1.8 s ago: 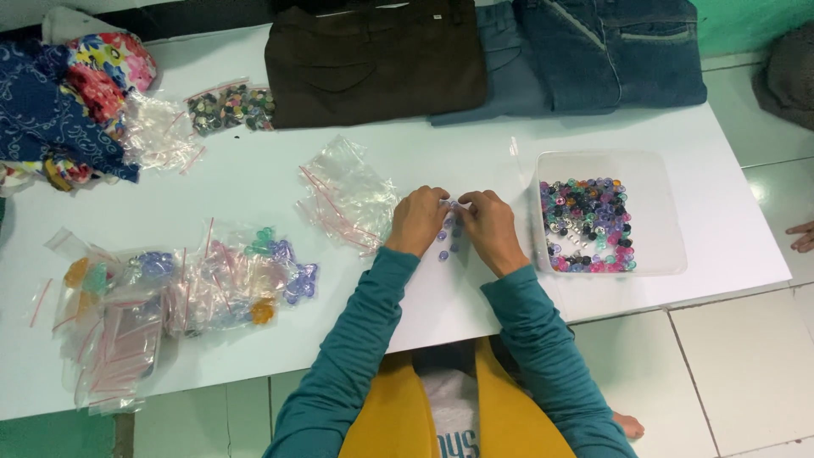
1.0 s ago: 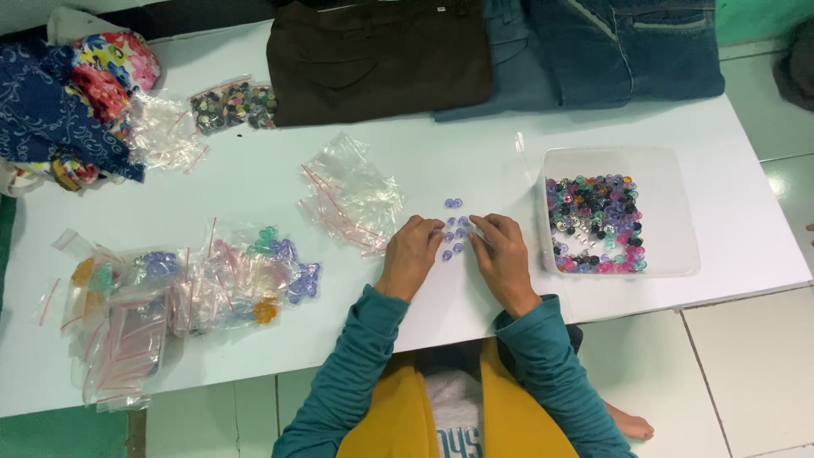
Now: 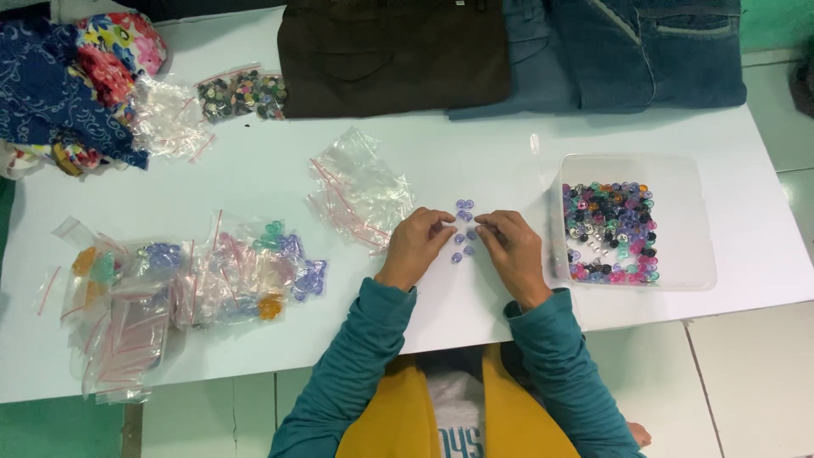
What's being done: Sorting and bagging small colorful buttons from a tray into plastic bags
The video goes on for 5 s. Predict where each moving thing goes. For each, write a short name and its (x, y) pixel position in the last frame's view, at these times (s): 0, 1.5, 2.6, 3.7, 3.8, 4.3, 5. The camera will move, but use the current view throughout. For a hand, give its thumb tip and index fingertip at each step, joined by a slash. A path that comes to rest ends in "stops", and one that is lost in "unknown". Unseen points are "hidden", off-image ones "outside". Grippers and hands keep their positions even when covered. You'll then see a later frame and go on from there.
purple button: (457, 257) (460, 237) (453, 238) stops
left hand: (453, 231)/(452, 221) (462, 247)/(459, 236) (622, 233)/(620, 229) (638, 182)/(635, 182) (633, 187)/(620, 179) (454, 260)/(450, 251) (476, 253)/(474, 242)
right hand: (479, 226)/(478, 218) (475, 243)/(475, 231) (640, 269)/(634, 256) (644, 198)/(644, 200) (640, 192)/(641, 182) (468, 259)/(468, 249) (506, 271)/(505, 260)

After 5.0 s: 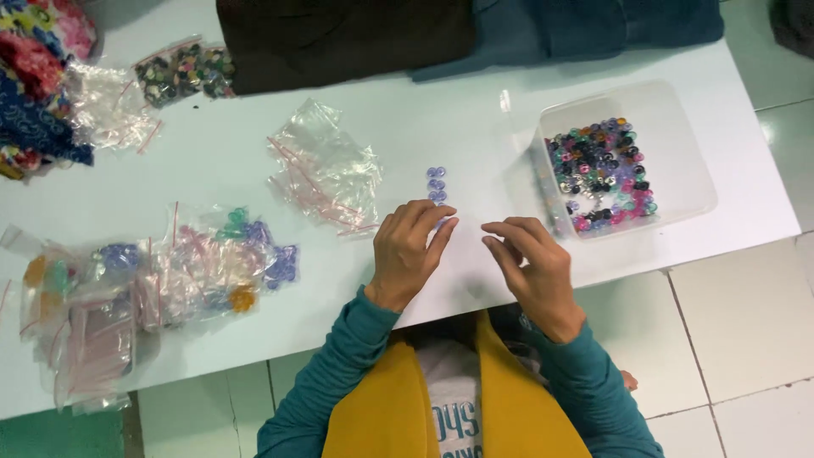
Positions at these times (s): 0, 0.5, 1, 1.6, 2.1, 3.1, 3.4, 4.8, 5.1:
small clear zip bag: hidden hidden hidden hidden hidden hidden hidden (299, 155) (373, 134)
left hand: (454, 222)/(451, 211) (615, 157)/(612, 164) (592, 155)/(591, 163) (610, 149)/(600, 152) (629, 121)/(619, 113) (426, 149)/(426, 147) (425, 143)/(426, 141) (207, 128)/(211, 108) (372, 141)/(346, 102)
right hand: (486, 239)/(484, 227) (631, 158)/(627, 152) (615, 174)/(611, 173) (624, 153)/(620, 148) (621, 126)/(626, 119) (445, 151)/(441, 145) (447, 137)/(441, 137) (302, 147)/(300, 145) (391, 131)/(383, 126)

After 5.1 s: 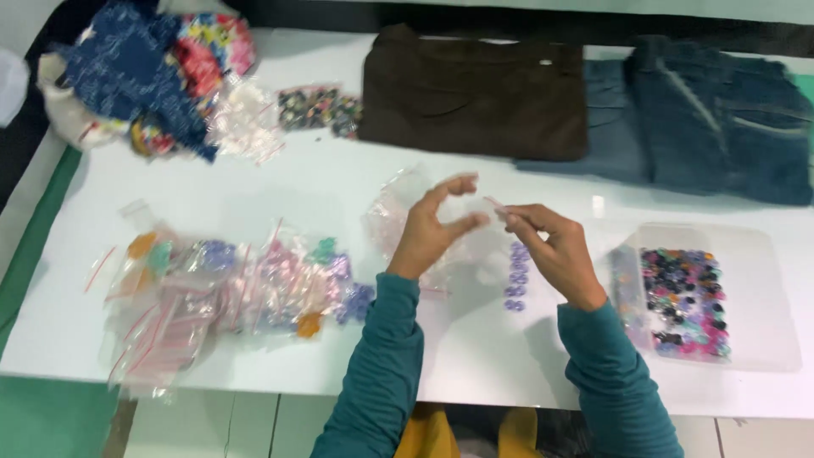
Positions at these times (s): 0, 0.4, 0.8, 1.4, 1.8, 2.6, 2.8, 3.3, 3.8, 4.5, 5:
small clear zip bag: (490, 216) (514, 219) (523, 224) (519, 236) (488, 222) (504, 233) (504, 235) (491, 224) (509, 233) (485, 208) (524, 238)
left hand: (489, 223)/(475, 184) (512, 222)/(504, 216) (519, 227)/(515, 226) (529, 243)/(533, 201) (513, 231)/(503, 204) (518, 241)/(507, 231) (519, 245)/(507, 233) (526, 233)/(504, 225) (535, 255)/(519, 223) (509, 223)/(494, 189) (544, 260)/(537, 225)
right hand: (509, 219)/(500, 212) (548, 224)/(547, 207) (523, 236)/(534, 224) (525, 235)/(529, 238) (535, 232)/(539, 225) (538, 227)/(538, 220) (538, 229)/(538, 220) (539, 257)/(539, 242) (518, 247)/(524, 235) (536, 262)/(529, 248) (548, 238)/(549, 222)

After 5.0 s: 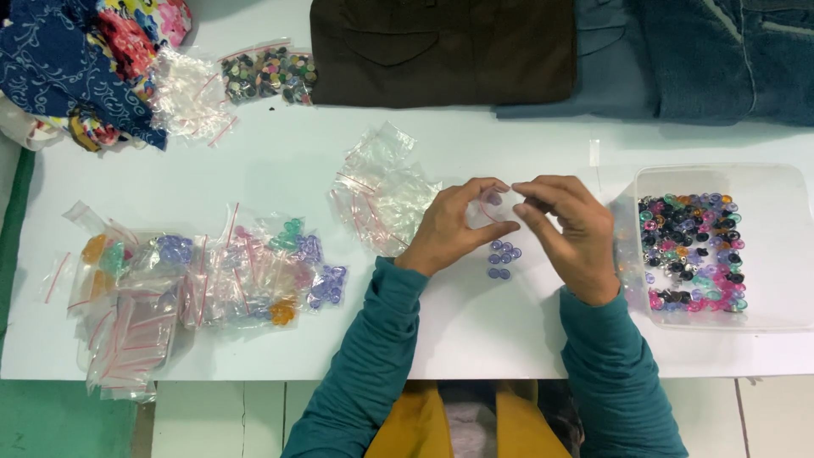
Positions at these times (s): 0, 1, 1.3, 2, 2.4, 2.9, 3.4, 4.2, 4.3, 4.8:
small clear zip bag: (493, 206) (495, 203) (479, 188) (485, 200) (430, 172) (497, 208) (436, 179) (502, 214) (498, 215) (415, 171)
left hand: (517, 229)/(507, 190) (510, 223)/(505, 175) (492, 207)/(475, 159) (502, 219)/(492, 174) (440, 170)/(426, 134) (512, 231)/(507, 183) (455, 181)/(441, 138) (519, 238)/(512, 191) (521, 240)/(515, 192) (432, 169)/(413, 133)
right hand: (518, 205)/(518, 186) (520, 203)/(522, 190) (519, 188)/(516, 176) (509, 199)/(509, 183) (520, 251)/(510, 234) (526, 212)/(525, 193) (513, 239)/(505, 222) (524, 220)/(526, 209) (511, 226)/(512, 213) (511, 275)/(504, 259)

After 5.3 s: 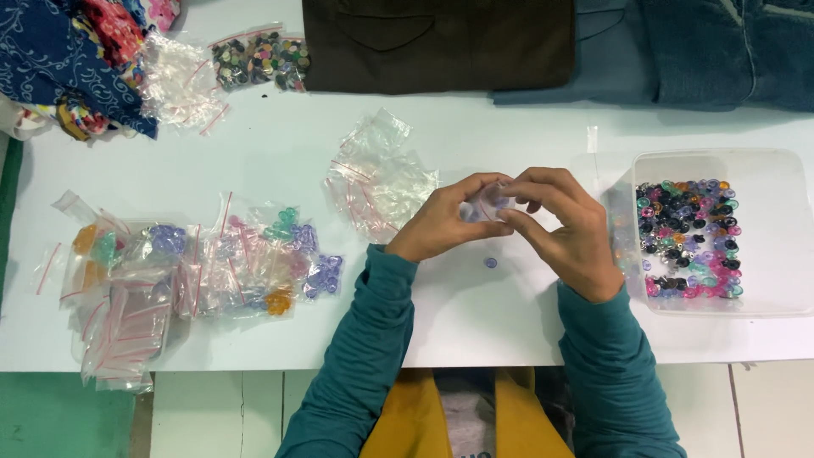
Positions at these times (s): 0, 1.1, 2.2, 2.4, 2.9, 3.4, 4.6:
small clear zip bag: (487, 204) (476, 195) (506, 153) (503, 154) (512, 167) (508, 175) (513, 183)
left hand: (510, 234)/(512, 180) (489, 207)/(501, 164) (490, 189)/(490, 160) (488, 185)/(487, 159) (493, 187)/(492, 176) (492, 191)/(488, 185) (504, 206)/(498, 201)
right hand: (500, 211)/(503, 190) (528, 192)/(528, 181) (504, 183)/(501, 175) (502, 181)/(504, 165) (492, 187)/(497, 181) (501, 180)/(499, 191) (505, 175)/(507, 180)

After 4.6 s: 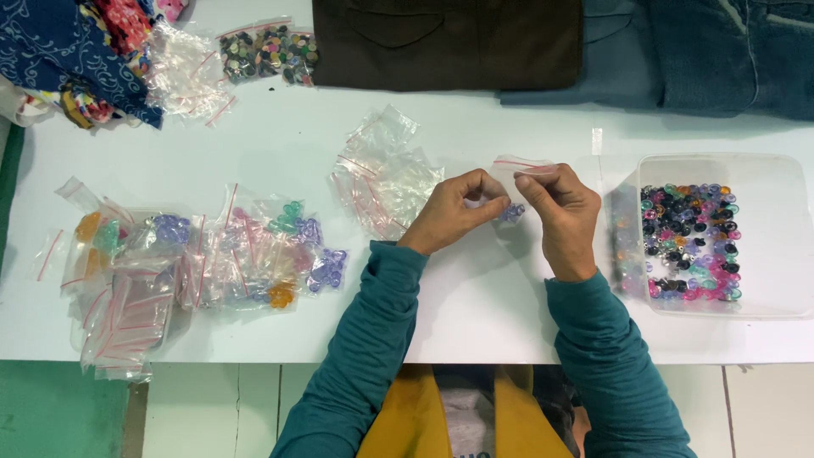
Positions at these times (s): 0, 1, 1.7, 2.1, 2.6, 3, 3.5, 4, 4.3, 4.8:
small clear zip bag: (519, 184) (504, 193) (363, 221) (286, 228) stops
left hand: (511, 206)/(504, 201) (500, 188)/(497, 181) (292, 275)/(278, 259) (352, 304)/(341, 279) (321, 239)/(308, 213) (312, 239)/(294, 212) (639, 256)/(663, 235) (655, 227)/(651, 230) (676, 216)/(673, 222) (668, 223)/(674, 220)
right hand: (514, 176)/(515, 180) (518, 178)/(513, 177) (350, 200)/(348, 213) (235, 221)/(226, 210) (384, 223)/(369, 213) (576, 353)/(558, 337) (759, 270)/(744, 245) (743, 274)/(708, 248) (741, 251)/(723, 242) (706, 251)/(702, 242)

